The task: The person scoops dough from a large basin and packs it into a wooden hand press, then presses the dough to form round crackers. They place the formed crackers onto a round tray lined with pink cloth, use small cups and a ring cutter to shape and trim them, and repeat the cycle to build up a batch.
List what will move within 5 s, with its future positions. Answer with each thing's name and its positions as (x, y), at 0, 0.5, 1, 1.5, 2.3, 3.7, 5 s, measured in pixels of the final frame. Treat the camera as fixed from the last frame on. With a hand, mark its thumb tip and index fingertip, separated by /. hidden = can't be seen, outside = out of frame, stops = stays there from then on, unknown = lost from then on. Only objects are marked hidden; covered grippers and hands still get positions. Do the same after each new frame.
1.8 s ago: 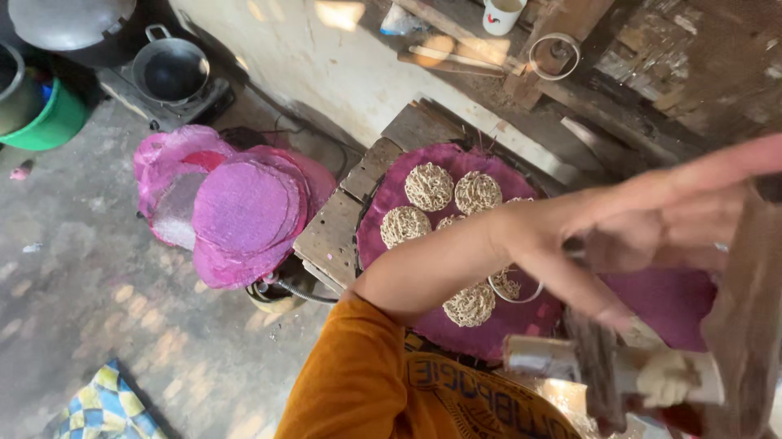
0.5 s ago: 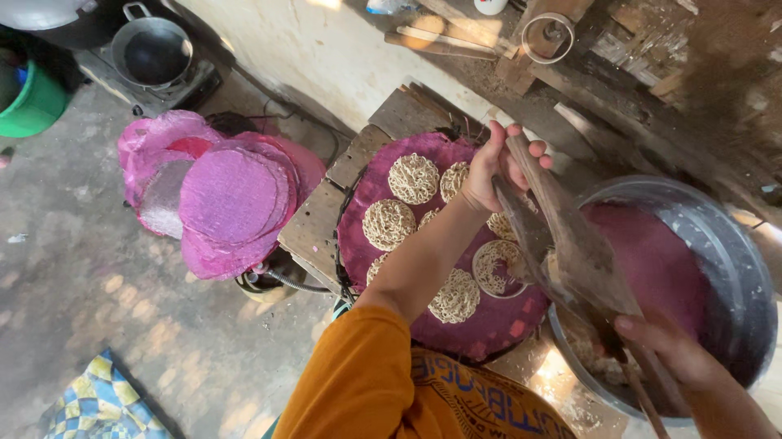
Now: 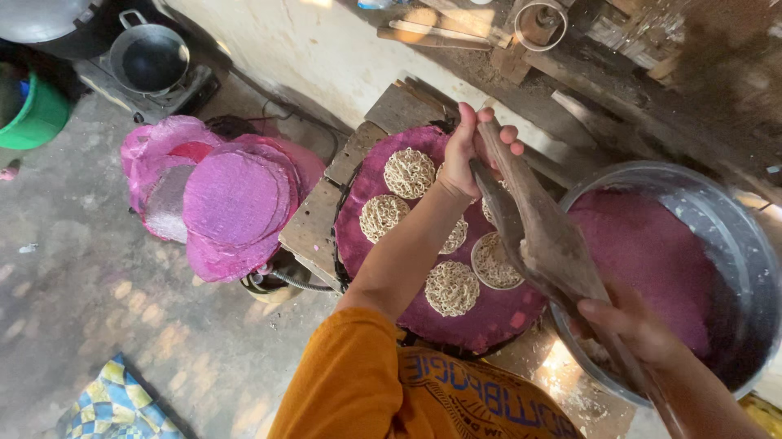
wooden hand press: (546, 244) (577, 260) (684, 336) (647, 344) (607, 331) stops
white ring mold: (499, 260) (499, 260) (499, 260) (493, 274) (323, 228) hidden hidden
left hand: (459, 106)/(488, 118) (477, 119)/(533, 128) (507, 304)/(501, 243) (507, 327)/(515, 254) (350, 265)/(288, 225) (333, 276)/(318, 255) (317, 262)/(324, 246)
right hand: (584, 309)/(565, 287) (612, 324)/(587, 295) (680, 383)/(645, 353) (640, 359)/(616, 352) (621, 381)/(643, 374) (442, 395)/(446, 369) (516, 317)/(525, 297)

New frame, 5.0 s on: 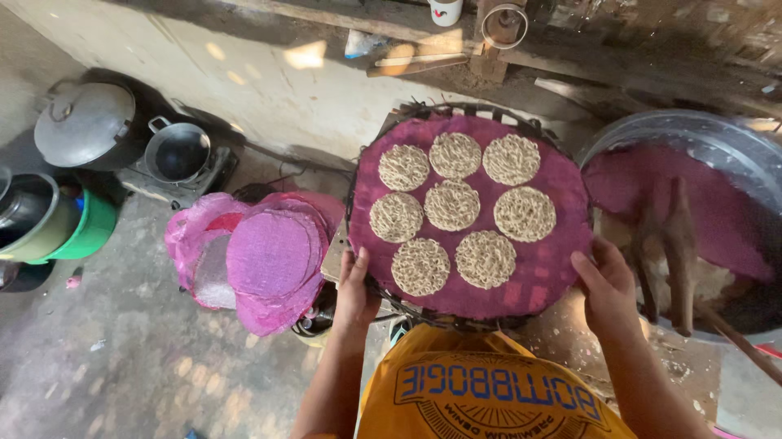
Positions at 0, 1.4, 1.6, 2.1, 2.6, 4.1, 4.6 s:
round tray lined with pink cloth: (468, 216) (398, 175) stops
left hand: (361, 251)/(364, 236) (290, 249)/(291, 230) (287, 250)/(287, 230) (304, 250)/(302, 231) (305, 243)/(303, 224) stops
right hand: (579, 255)/(582, 236) (471, 227)/(465, 205) (485, 246)/(479, 228) (514, 218)/(519, 209) (472, 199)/(460, 178) (465, 198)/(457, 181) (468, 191)/(455, 180)

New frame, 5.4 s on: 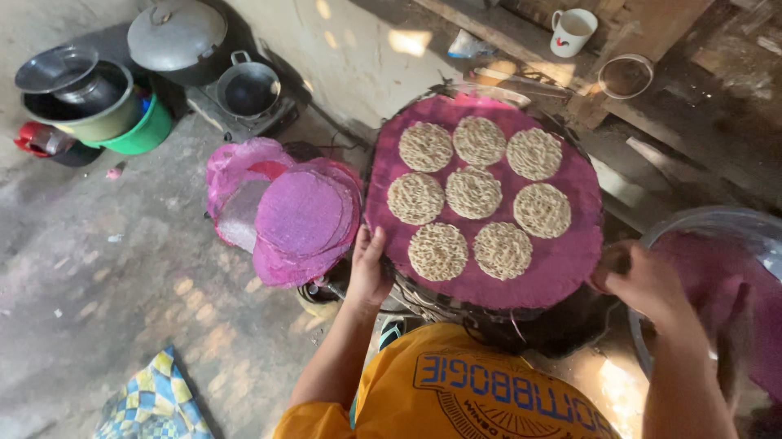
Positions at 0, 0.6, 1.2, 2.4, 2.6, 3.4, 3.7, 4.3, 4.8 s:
round tray lined with pink cloth: (484, 204) (526, 250) stops
small pink-red cup: (599, 279) (462, 255) (441, 256) stops
small orange cup: hidden hidden (491, 245) (612, 284) (588, 318) (578, 319) stops
small bright green cup: hidden (471, 239) (496, 237) (617, 274) (590, 313) (631, 250) (615, 214) (501, 142) (497, 151)
small olive cup: hidden (479, 238) (508, 237) (631, 269) (602, 310) (651, 252) (631, 214) (509, 136) (527, 120)
left hand: (380, 229)/(383, 215) (417, 240)/(431, 241) (427, 245)/(433, 238) (410, 233)/(416, 221) (407, 234)/(414, 224) (405, 229)/(414, 219) (404, 231)/(413, 220) (412, 221)/(423, 211) (407, 221)/(419, 210)
right hand: (593, 272)/(611, 251) (458, 264)/(469, 239) (484, 261)/(491, 236) (603, 283)/(611, 262) (583, 330)/(588, 300) (608, 262)/(638, 239) (592, 220)/(631, 201) (476, 152)/(504, 117) (490, 138)/(525, 111)

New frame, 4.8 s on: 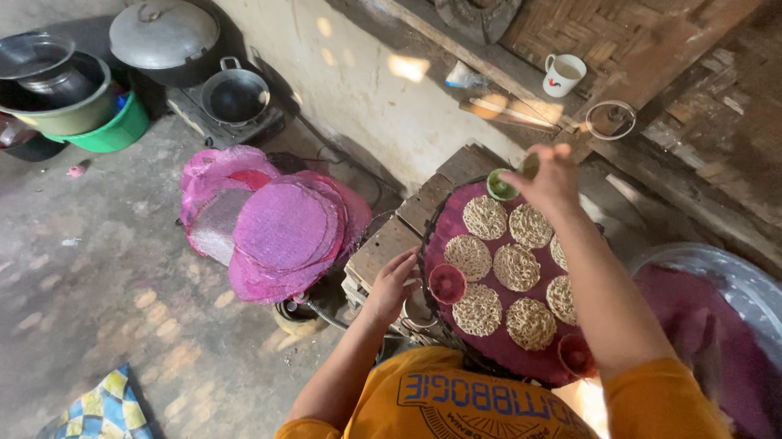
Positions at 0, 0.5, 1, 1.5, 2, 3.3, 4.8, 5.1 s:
small orange cup: (578, 354) (578, 354) (579, 361) (547, 382) (576, 379) (566, 370) stops
small bright green cup: (502, 184) (502, 184) (502, 184) (502, 184) (502, 184) (502, 184) (485, 183) (453, 218)
small olive cup: (532, 165) (613, 271) (583, 216) stops
left hand: (413, 253)/(423, 242) (409, 257)/(418, 247) (406, 267)/(415, 256) (408, 275)/(414, 265) (399, 275)/(402, 259) (402, 260)/(403, 244) (363, 255)/(368, 241) (367, 260)/(371, 245)
right hand: (497, 178)/(530, 156) (590, 283)/(608, 246) (566, 376)/(591, 322) (530, 407)/(556, 347) (557, 397)/(592, 347) (606, 337)/(641, 317) (463, 199)/(485, 148) (446, 246)/(456, 185)

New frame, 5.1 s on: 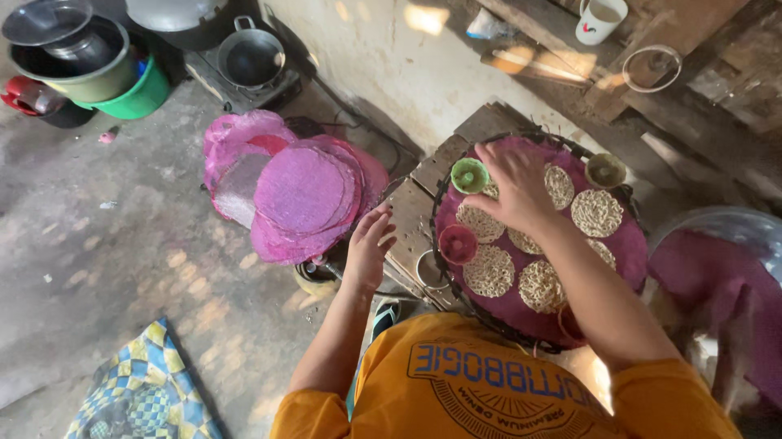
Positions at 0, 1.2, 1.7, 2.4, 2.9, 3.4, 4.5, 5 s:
small pink-red cup: (457, 244) (457, 244) (458, 247) (496, 309) (497, 316) (492, 315) (488, 310) (493, 306)
small orange cup: (571, 322) (598, 310) stops
left hand: (383, 216)/(387, 203) (405, 223)/(408, 212) (453, 237)/(439, 229) (492, 288)/(484, 285) (500, 297)/(494, 293) (495, 292)/(488, 288) (491, 298)/(467, 296) (417, 241)/(411, 234)
right hand: (461, 202)/(472, 140) (582, 327)/(629, 284) (617, 338)/(659, 317) (620, 341)/(655, 320) (598, 337)/(637, 313) (601, 338)/(638, 316) (613, 348)/(643, 327) (633, 345)/(657, 329)

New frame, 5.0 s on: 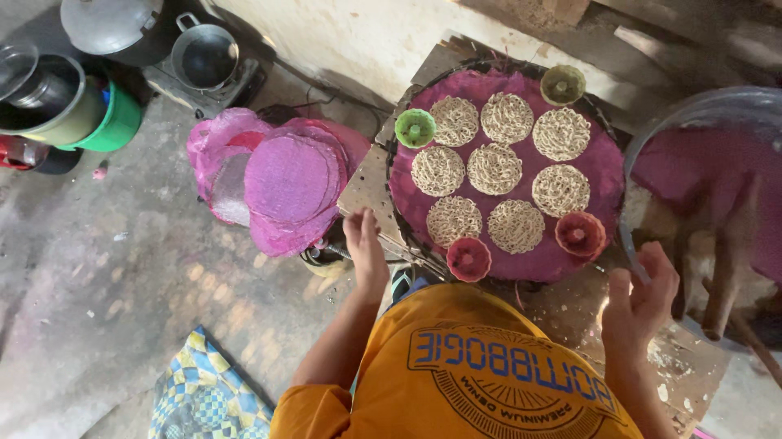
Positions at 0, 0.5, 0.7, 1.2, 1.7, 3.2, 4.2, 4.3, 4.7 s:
round tray lined with pink cloth: (505, 177) (505, 177) (505, 177) (505, 177) (505, 177) (513, 185) stops
small pink-red cup: (468, 259) (468, 259) (468, 259) (468, 259) (468, 259) (468, 259) (486, 269) (504, 258) (497, 269)
black wire loop handle: (397, 248) (373, 269) (326, 279) (330, 294) (373, 245) hidden hidden hidden hidden
left hand: (376, 212)/(372, 206) (329, 275)/(377, 282) (251, 322)/(327, 282) (301, 328)/(319, 280) (368, 217)/(336, 190) (419, 213)/(425, 207) (420, 220)/(424, 215) stops
right hand: (623, 272)/(647, 249) (643, 256)/(603, 246) (641, 258)/(601, 247) (660, 257)/(626, 251) (656, 250)/(628, 238) (630, 157)/(646, 157) (489, 303)/(490, 238) (504, 290)/(516, 221) (496, 307)/(502, 239)

